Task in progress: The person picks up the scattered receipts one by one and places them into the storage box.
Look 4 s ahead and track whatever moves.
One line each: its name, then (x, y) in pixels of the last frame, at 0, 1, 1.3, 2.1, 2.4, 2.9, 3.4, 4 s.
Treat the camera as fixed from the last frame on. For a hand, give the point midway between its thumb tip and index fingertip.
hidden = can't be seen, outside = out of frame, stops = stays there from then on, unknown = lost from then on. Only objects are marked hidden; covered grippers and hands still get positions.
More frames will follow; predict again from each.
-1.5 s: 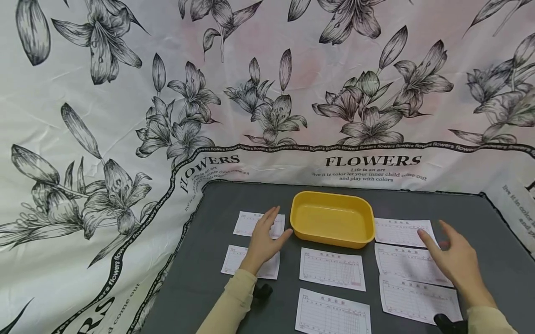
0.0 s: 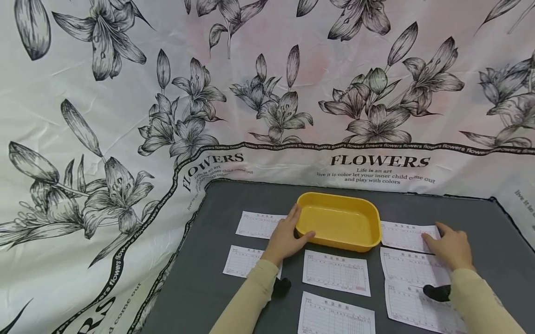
white paper receipt: (410, 237) (414, 234) (422, 225) (389, 208) (370, 209) (346, 217) (339, 225) (338, 226)
right hand: (435, 228) (451, 235) (462, 237) (424, 217) (405, 214) (381, 215) (370, 217) (369, 221)

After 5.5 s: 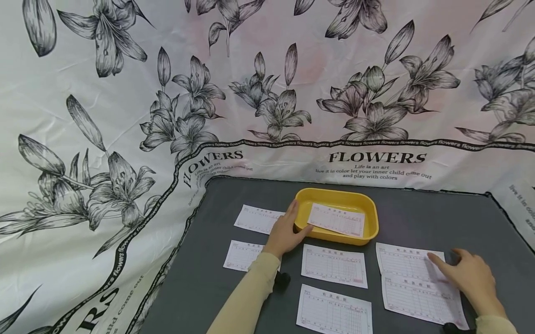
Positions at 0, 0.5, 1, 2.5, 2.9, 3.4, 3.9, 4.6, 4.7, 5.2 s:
white paper receipt: (411, 263) (411, 263) (412, 266) (430, 245) (420, 228) (378, 218) (349, 216) (337, 222) stops
right hand: (445, 253) (440, 263) (438, 261) (471, 252) (462, 238) (415, 223) (382, 216) (366, 216) stops

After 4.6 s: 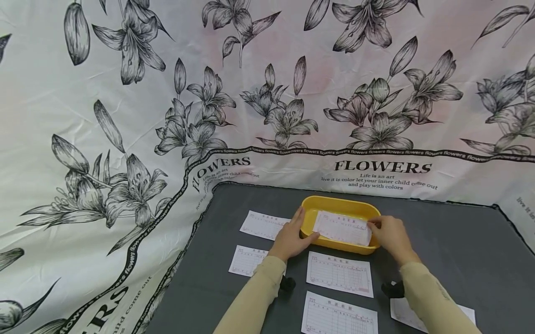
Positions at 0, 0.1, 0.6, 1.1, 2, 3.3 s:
right hand: (372, 224) (372, 225) (373, 225) (373, 225) (377, 223) (459, 284)

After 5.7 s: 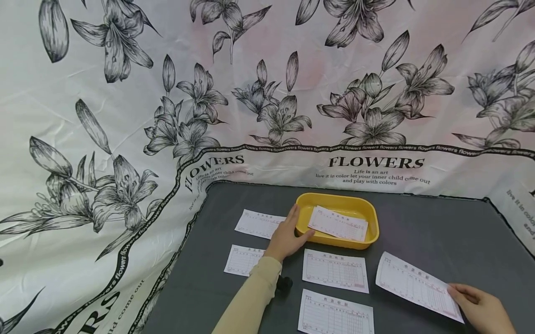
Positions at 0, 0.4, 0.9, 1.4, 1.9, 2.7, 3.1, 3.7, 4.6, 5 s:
white paper receipt: (418, 287) (398, 260) (364, 233) (350, 220) (339, 223) (337, 225) stops
right hand: (453, 289) (433, 260) (399, 235) (385, 221) (370, 216) (367, 219) (364, 216) (368, 215) (389, 242) (377, 252)

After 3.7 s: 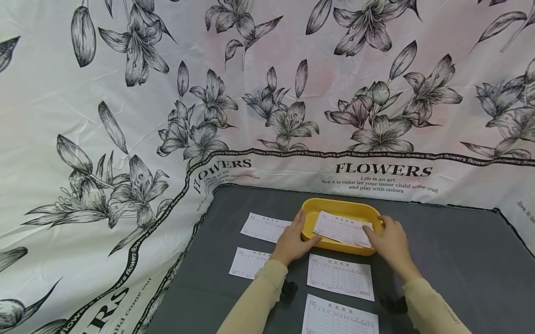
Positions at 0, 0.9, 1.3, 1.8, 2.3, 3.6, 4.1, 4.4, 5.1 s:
white paper receipt: (340, 276) (340, 276) (340, 276) (340, 276) (340, 275) (343, 272) (354, 270) (357, 259) (358, 230)
right hand: (375, 221) (396, 249) (383, 259) (372, 264) (368, 267) (377, 264) (390, 263) (396, 258) (393, 238)

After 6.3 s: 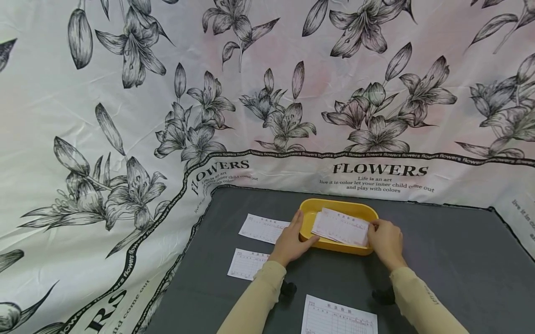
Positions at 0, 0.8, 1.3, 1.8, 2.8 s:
right hand: (374, 223) (370, 230) (368, 226) (364, 221) (371, 239)

